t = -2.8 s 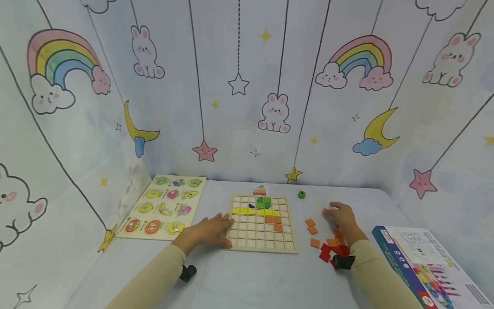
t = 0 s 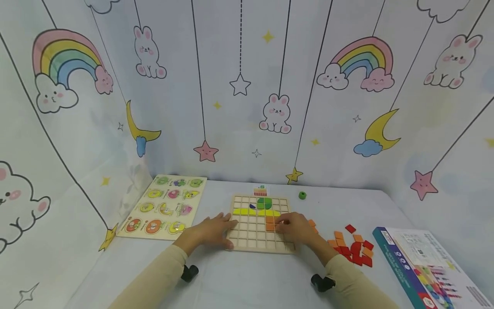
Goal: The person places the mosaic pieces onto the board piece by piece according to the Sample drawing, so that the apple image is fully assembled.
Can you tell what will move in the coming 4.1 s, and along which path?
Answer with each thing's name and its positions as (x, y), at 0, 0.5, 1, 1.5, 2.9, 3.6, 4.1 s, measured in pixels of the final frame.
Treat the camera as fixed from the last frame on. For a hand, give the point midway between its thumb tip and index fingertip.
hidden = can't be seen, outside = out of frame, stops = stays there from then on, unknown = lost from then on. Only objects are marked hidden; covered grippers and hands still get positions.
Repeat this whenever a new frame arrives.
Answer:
orange square mosaic tile: (312, 223) (312, 223) (312, 222) (315, 209) (266, 212) (261, 220) (261, 219)
right hand: (279, 225) (315, 219) (315, 223) (318, 207) (268, 212) (264, 218) (333, 201)

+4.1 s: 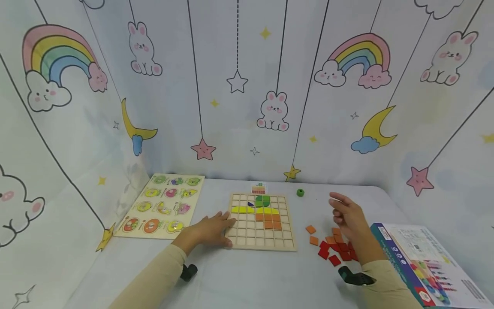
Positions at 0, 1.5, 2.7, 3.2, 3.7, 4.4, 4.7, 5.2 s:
orange square mosaic tile: (337, 232) (339, 223) (265, 211) (260, 223) stops
right hand: (331, 198) (340, 219) (267, 213) (261, 226) (288, 203) (323, 212) (313, 227) (315, 225)

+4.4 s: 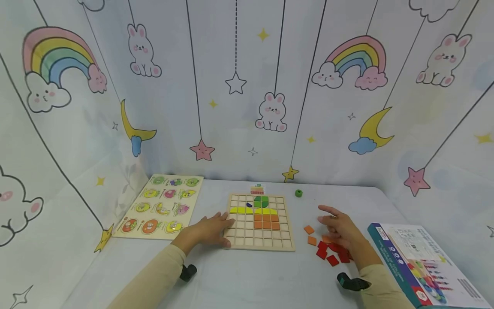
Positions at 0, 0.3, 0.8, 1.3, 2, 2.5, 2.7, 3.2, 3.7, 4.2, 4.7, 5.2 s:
orange square mosaic tile: (309, 229) (309, 229) (312, 225) (316, 210) (301, 199) (276, 199) (260, 209) (249, 216) stops
orange square mosaic tile: (312, 240) (312, 240) (312, 240) (312, 240) (312, 240) (312, 240) (312, 240) (312, 240) (312, 240) (312, 240) (312, 240) (305, 219)
right hand: (321, 212) (311, 228) (313, 225) (320, 207) (305, 198) (279, 201) (262, 209) (250, 217) (298, 211) (315, 236) (315, 242) (308, 219)

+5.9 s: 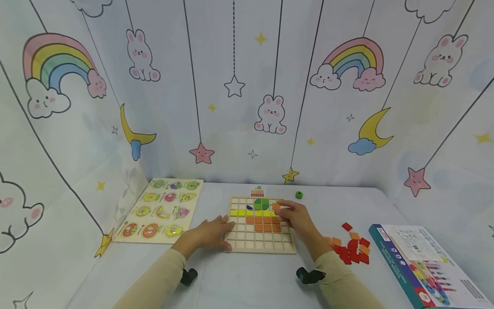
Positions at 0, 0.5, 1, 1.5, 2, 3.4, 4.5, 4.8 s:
orange square mosaic tile: (276, 207) (253, 219) (249, 226) stops
orange square mosaic tile: (337, 241) (337, 241) (337, 241) (337, 241) (337, 241) (326, 216) (248, 214) (242, 219)
right hand: (279, 207) (253, 219) (251, 228) (266, 224) (343, 216) (330, 214) (248, 214) (243, 220)

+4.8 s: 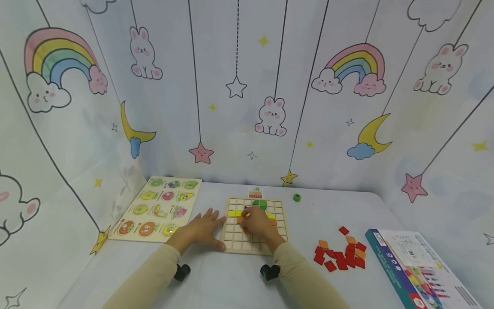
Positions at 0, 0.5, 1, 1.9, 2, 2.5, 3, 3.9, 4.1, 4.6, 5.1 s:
orange square mosaic tile: (351, 239) (351, 239) (350, 239) (349, 239) (348, 238) (346, 231) (319, 207) (245, 215) (239, 226) stops
right hand: (241, 221) (244, 214) (317, 207) (352, 237) (351, 238) (346, 230) (322, 204) (247, 215) (241, 227) (246, 225) (327, 226)

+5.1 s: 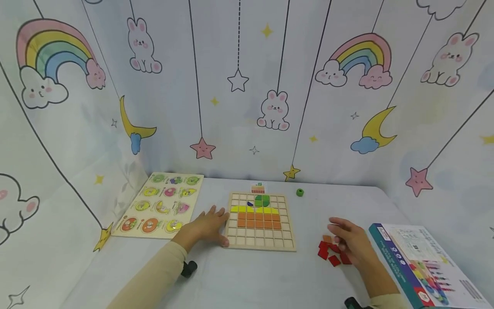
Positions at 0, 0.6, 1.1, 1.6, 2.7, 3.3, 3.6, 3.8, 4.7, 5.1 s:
orange square mosaic tile: (364, 249) (364, 249) (362, 247) (356, 243) (358, 232) (341, 217) (319, 205) (296, 200) (236, 216) (233, 216)
right hand: (331, 222) (368, 249) (365, 249) (359, 244) (359, 228) (346, 215) (324, 205) (299, 200) (237, 216) (236, 216)

